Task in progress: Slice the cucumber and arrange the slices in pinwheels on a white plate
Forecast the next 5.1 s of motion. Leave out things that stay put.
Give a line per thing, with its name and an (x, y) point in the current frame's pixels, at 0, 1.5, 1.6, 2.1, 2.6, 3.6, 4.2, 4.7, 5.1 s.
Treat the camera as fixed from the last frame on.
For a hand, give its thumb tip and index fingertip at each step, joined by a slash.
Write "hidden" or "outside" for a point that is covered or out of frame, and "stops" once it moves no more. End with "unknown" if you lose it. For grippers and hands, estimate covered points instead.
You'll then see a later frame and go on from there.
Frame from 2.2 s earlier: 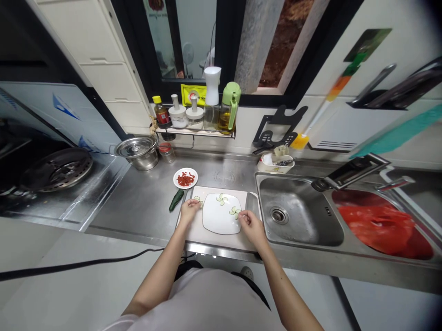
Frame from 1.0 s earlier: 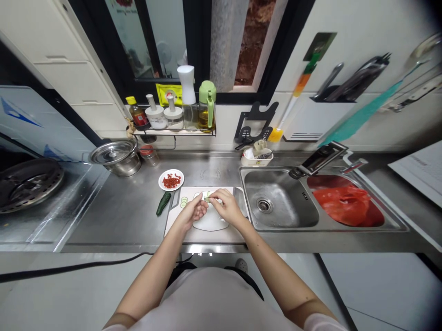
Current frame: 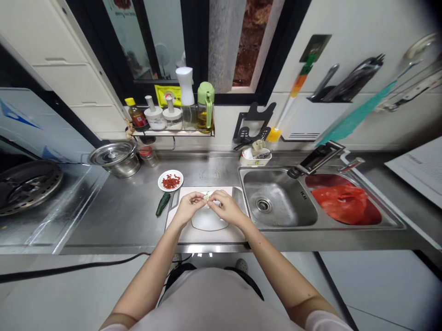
thin cucumber slice: (207, 202) (208, 213) (208, 216) (208, 221) stops
left hand: (208, 201)/(205, 198) (206, 212)/(208, 208) (206, 214)/(208, 211) (206, 219)/(209, 218) (206, 218)/(206, 218) (205, 219)/(206, 219) (205, 219)/(207, 219) (204, 217)/(205, 217) (183, 207)/(180, 205)
right hand: (209, 203)/(208, 204) (211, 215)/(210, 217) (211, 218)/(210, 220) (211, 220)/(210, 223) (210, 222)/(209, 222) (210, 225)/(209, 224) (211, 221)/(209, 223) (211, 218)/(209, 220) (216, 211)/(213, 211)

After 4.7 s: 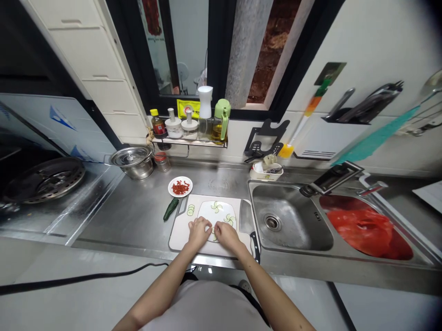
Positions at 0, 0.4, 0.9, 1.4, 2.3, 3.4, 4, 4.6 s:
thin cucumber slice: (190, 212) (190, 212) (189, 212) (197, 211) (216, 208) (215, 210) stops
left hand: (211, 227)/(211, 227) (190, 215)/(188, 212) (191, 213)/(187, 212) (200, 208)/(196, 207) (209, 204)/(214, 219) (218, 211)/(213, 214) (218, 210)/(214, 209) (217, 213)/(213, 206)
right hand: (217, 229)/(215, 230) (223, 222)/(220, 222) (225, 224)/(222, 224) (224, 221)/(221, 221) (220, 208)/(218, 209) (217, 211)/(217, 214) (218, 209)/(218, 213) (217, 213)/(217, 214)

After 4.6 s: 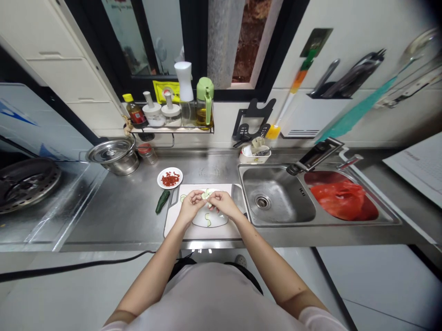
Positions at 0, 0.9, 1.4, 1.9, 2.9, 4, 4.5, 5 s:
thin cucumber slice: (207, 200) (206, 205) (207, 208) (207, 213) (208, 218) stops
left hand: (208, 200)/(204, 193) (207, 204)/(201, 199) (207, 206)/(203, 202) (204, 214)/(204, 213) (204, 218)/(205, 220) stops
right hand: (208, 200)/(209, 201) (207, 203)/(209, 203) (208, 206)/(208, 206) (209, 212)/(209, 212) (211, 215)/(209, 217) (211, 216)/(211, 213) stops

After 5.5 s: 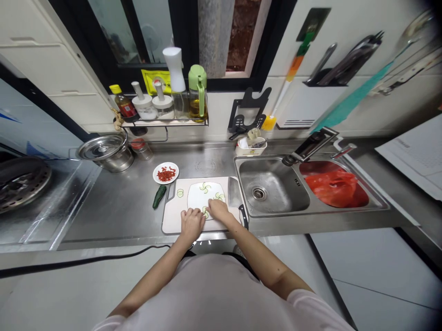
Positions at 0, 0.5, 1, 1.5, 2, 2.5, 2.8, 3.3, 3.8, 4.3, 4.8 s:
thin cucumber slice: (180, 194) (180, 194) (180, 194) (180, 194) (182, 193) (197, 193) (200, 193) (197, 194) (196, 197) stops
left hand: (205, 215)/(204, 216) (204, 215)/(203, 215) (184, 205)/(185, 200) (179, 196)/(177, 194) (182, 194)/(182, 191) (197, 195)/(195, 188) (195, 189)/(196, 197) (197, 191)/(197, 195) (196, 195)/(194, 199) stops
right hand: (207, 208)/(209, 205) (208, 208)/(210, 205) (214, 203)/(216, 204) (216, 202)/(216, 204) (214, 200)/(213, 201) (200, 193)/(197, 192) (203, 191)/(202, 192) (200, 191)/(198, 194) (199, 195)/(198, 197) stops

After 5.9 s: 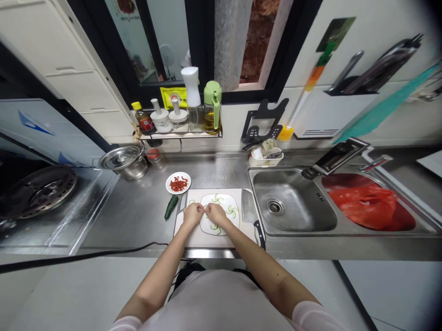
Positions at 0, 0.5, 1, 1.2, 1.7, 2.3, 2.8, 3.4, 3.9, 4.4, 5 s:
thin cucumber slice: (193, 201) (193, 201) (193, 201) (193, 201) (193, 201) (193, 201) (193, 201) (193, 201) (192, 200) (210, 204) (211, 203)
left hand: (203, 210)/(203, 210) (203, 209)/(203, 208) (200, 206)/(200, 204) (202, 209)/(203, 207) (203, 209)/(204, 206) (203, 209)/(205, 206) (203, 209)/(204, 204) (191, 203)/(187, 202) (192, 202)/(192, 200) (209, 205)/(207, 201) (208, 199)/(214, 210)
right hand: (207, 209)/(207, 212) (207, 209)/(208, 210) (211, 212)/(209, 212) (210, 215)/(208, 214) (209, 215)/(208, 213) (209, 214)/(208, 213) (208, 211)/(207, 209) (225, 209)/(222, 209) (224, 210)/(221, 211) (213, 202)/(211, 201) (215, 201)/(214, 203)

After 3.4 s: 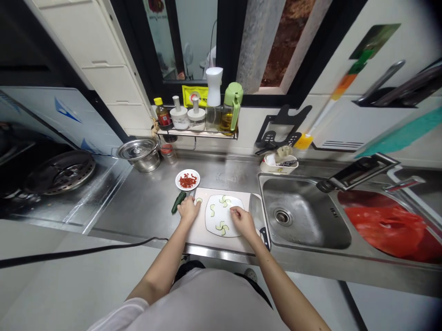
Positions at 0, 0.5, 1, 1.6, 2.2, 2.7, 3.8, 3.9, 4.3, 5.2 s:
thin cucumber slice: (199, 200) (200, 199) (219, 205) (220, 204) (220, 207) (219, 206) (219, 208) (219, 208) (217, 205) (212, 209)
left hand: (199, 202)/(195, 200) (200, 201)/(200, 199) (218, 205)/(216, 201) (218, 199)/(222, 211) (222, 207)/(216, 212) (223, 207)/(219, 209) (220, 205)/(216, 210) (220, 205)/(217, 209) (217, 205)/(214, 201) (208, 209)/(209, 208)
right hand: (233, 211)/(229, 211) (232, 212)/(228, 213) (223, 203)/(221, 202) (225, 203)/(223, 204) (223, 206)/(223, 209) (221, 205)/(223, 209) (222, 206)/(221, 208) (221, 206)/(221, 208) (217, 203)/(219, 206) (216, 206)/(214, 208)

